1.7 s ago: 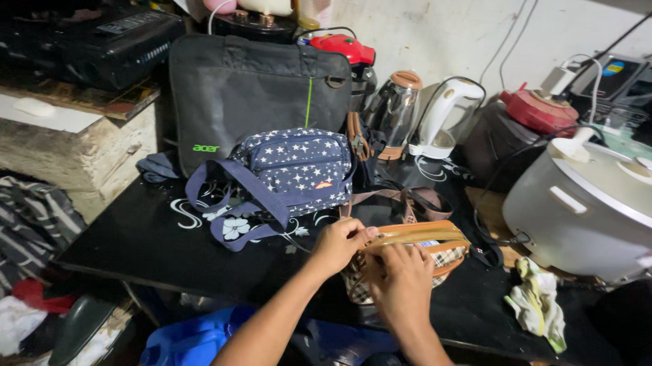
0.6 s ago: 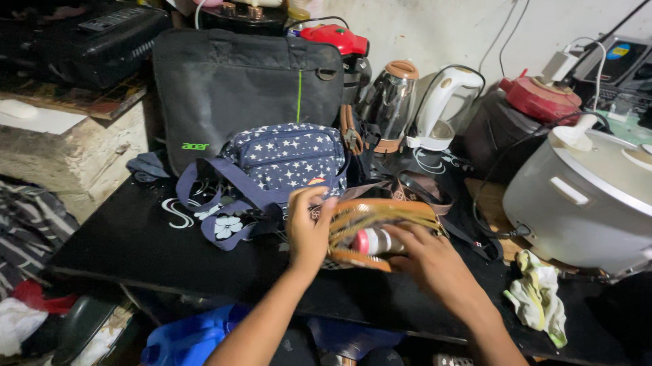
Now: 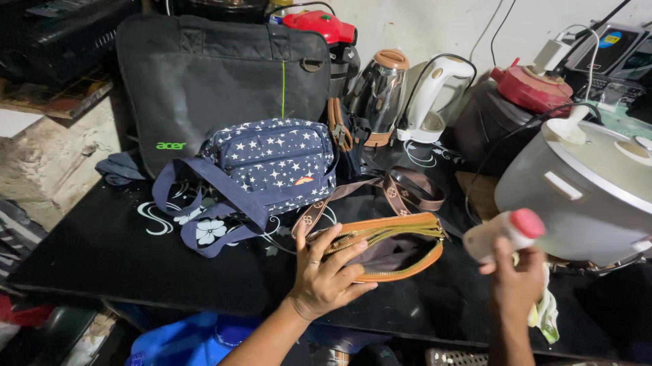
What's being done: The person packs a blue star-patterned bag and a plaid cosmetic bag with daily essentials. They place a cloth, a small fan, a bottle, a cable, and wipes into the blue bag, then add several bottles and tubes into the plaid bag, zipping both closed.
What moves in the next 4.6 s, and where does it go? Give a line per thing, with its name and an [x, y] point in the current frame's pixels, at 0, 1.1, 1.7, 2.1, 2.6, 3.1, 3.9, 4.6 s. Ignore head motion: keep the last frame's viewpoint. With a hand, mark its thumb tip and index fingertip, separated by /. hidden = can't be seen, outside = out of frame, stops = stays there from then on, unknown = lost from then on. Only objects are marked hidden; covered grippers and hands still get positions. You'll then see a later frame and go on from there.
plaid cosmetic bag with tan trim: [379, 250] [364, 228] [378, 262] [364, 251] [328, 242] [328, 217] [334, 225] [350, 259]
small white bottle with pink cap: [502, 234] [458, 253] stops
white tube with blue band: hidden hidden [369, 265] [346, 255] [318, 243] [475, 181] [448, 224] [448, 224]
left hand: [376, 284]/[355, 271] [329, 260]/[335, 237] [334, 272]/[344, 235] [320, 257]/[324, 223] [285, 244]/[285, 214] [276, 226]/[279, 195] [284, 244]/[304, 248] [314, 256]/[320, 230]
right hand: [498, 242]/[507, 237] [373, 256]/[381, 229] [389, 304]/[395, 299] [360, 270]/[343, 254] [331, 255]/[334, 242] [486, 182]/[489, 179] [410, 236]/[411, 216] [359, 304]/[375, 304]

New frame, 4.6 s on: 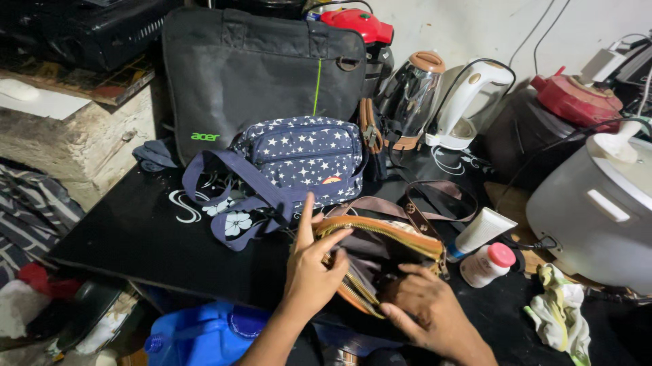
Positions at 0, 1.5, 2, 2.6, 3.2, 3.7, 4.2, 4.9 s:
plaid cosmetic bag with tan trim: [377, 262] [383, 254] [378, 253] [377, 264] [367, 255] [349, 236] [354, 232] [357, 235]
pink spray bottle: hidden hidden hidden [372, 257] [332, 258] [380, 219] [469, 206] [446, 223]
left hand: [341, 256]/[349, 231] [340, 240]/[336, 232] [331, 253]/[348, 243] [345, 261]/[359, 245] [333, 279]/[351, 205] [328, 265]/[338, 194] [336, 258]/[329, 190] [337, 262]/[334, 191]
right hand: [383, 308]/[400, 310] [365, 250]/[367, 236] [385, 241]/[381, 230] [392, 298]/[389, 276] [347, 268]/[335, 242] [377, 241]/[382, 198] [468, 202]/[494, 184] [442, 201]/[474, 203]

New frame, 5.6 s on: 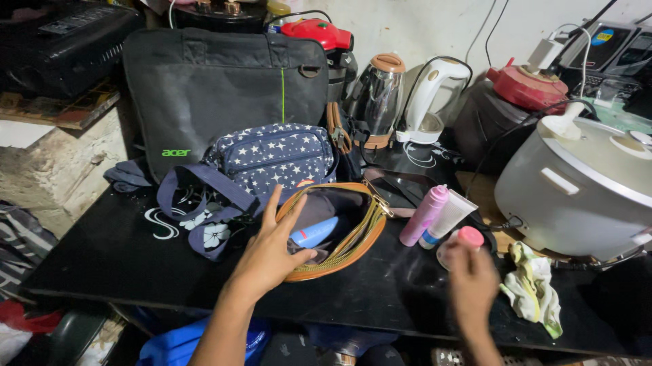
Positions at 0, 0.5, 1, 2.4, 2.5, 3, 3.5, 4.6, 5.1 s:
plaid cosmetic bag with tan trim: [331, 231] [330, 230] [337, 248] [334, 238] [321, 233] [319, 230] [343, 249] [311, 236] [299, 228]
left hand: [314, 257]/[304, 189] [315, 260]/[306, 184] [315, 286]/[313, 199] [303, 260]/[315, 222] [297, 240]/[306, 226] [292, 244]/[294, 227] [307, 251]/[309, 229] [271, 237]/[275, 221] [292, 266]/[281, 237]
right hand: [455, 250]/[455, 241] [404, 248]/[413, 231] [309, 259]/[303, 244] [409, 256]/[410, 244] [375, 266]/[375, 246] [322, 281]/[319, 250] [343, 304]/[338, 284] [312, 270]/[308, 263] [294, 255]/[292, 243]

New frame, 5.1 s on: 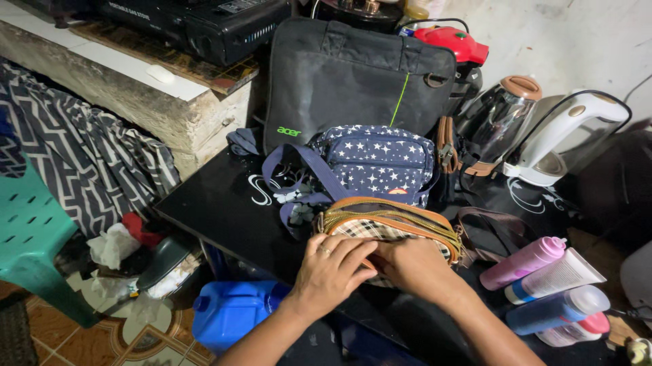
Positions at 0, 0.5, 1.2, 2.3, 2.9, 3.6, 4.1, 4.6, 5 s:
plaid cosmetic bag with tan trim: [387, 238] [388, 238] [373, 238] [374, 235] [387, 273] [406, 244] [413, 235] [426, 237] [431, 249]
pink spray bottle: [523, 263] [523, 263] [523, 263] [523, 263] [523, 263] [523, 263] [523, 263] [523, 263] [509, 245]
left hand: [372, 273]/[371, 242] [373, 275]/[364, 262] [390, 273]/[391, 258] [410, 260]/[404, 259] [443, 273]/[436, 268] [433, 265]/[426, 255] [435, 278]/[429, 266] [430, 261]/[419, 240] [422, 267]/[406, 262]
right hand: [373, 262]/[374, 249] [374, 266]/[375, 257] [439, 257]/[436, 232] [423, 263]/[433, 239] [456, 303]/[464, 286] [453, 297]/[459, 280] [453, 281]/[465, 262] [518, 276]/[534, 247] [519, 267]/[528, 239]

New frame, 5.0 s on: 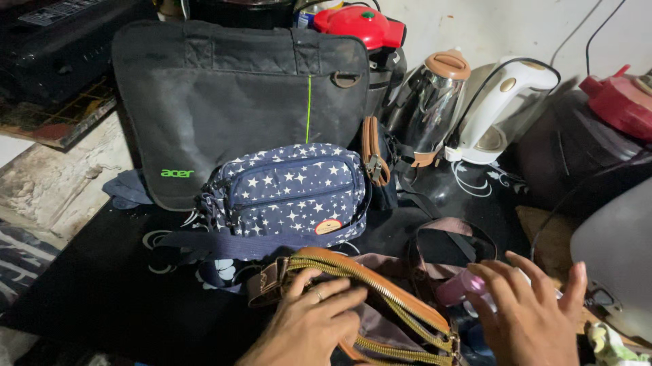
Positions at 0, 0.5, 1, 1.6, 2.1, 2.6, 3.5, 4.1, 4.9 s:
plaid cosmetic bag with tan trim: [372, 310] [358, 310] [366, 296] [378, 310] [376, 306] [363, 312] [383, 312] stops
white tube with blue band: [515, 291] [515, 291] [515, 291] [515, 291] [515, 291] [515, 291] [515, 291] [506, 290] [424, 271]
pink spray bottle: [464, 288] [482, 347] [426, 290] [353, 307] [353, 307] hidden hidden hidden hidden
blue bottle with clear cap: [523, 335] [523, 335] [523, 335] [523, 335] [557, 325] [360, 298] [375, 310] hidden hidden
left hand: [362, 343]/[344, 334] outside/[347, 341] [345, 344]/[339, 320] [354, 351]/[341, 316] [344, 330]/[329, 308] [341, 339]/[345, 325] [379, 353]/[364, 276] [364, 349]/[356, 329] outside/[355, 345]
right hand: [480, 298]/[485, 264] [477, 333]/[503, 298] [431, 302]/[451, 264] [558, 329]/[585, 303] [557, 347]/outside [378, 331]/[362, 280] [535, 350]/[566, 320] [506, 303]/[545, 273] [449, 293]/[437, 261]

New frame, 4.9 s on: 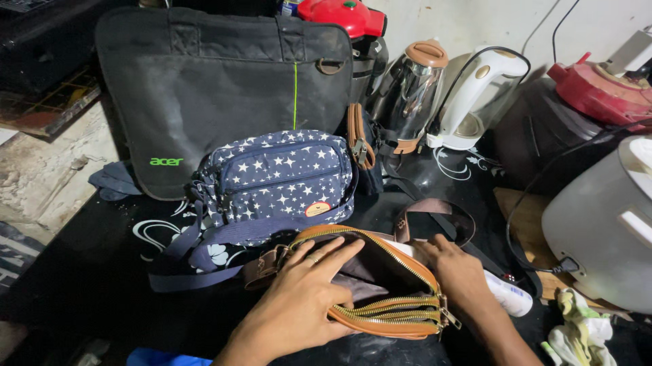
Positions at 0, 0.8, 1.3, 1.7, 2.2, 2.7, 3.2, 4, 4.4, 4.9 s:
plaid cosmetic bag with tan trim: [367, 282] [371, 278] [367, 278] [432, 296] [468, 322] [494, 307] [493, 315] [464, 313] [458, 325] [451, 332]
small white bottle with pink cap: [506, 294] [506, 294] [506, 294] [535, 266] [548, 305] [640, 296] [572, 295] [529, 343] stops
white tube with blue band: [407, 250] [374, 268] [372, 263] [441, 298] [441, 298] [441, 298] [441, 298] hidden hidden hidden
left hand: [356, 330]/[343, 311] [355, 318]/[353, 291] [354, 300]/[337, 267] [425, 323]/[389, 290] [431, 315]/[405, 292] [469, 293]/[442, 283] [486, 359]/[457, 310] [426, 327]/[429, 244] [418, 326]/[416, 278] [451, 351]/[473, 323]
right hand: [431, 269]/[419, 239] [397, 292]/[406, 258] [394, 288]/[396, 261] [503, 303]/[499, 283] [514, 351]/[512, 310] [567, 334]/[592, 306] [516, 341]/[516, 304] outside/[530, 337] outside/[618, 345] outside/[513, 355]

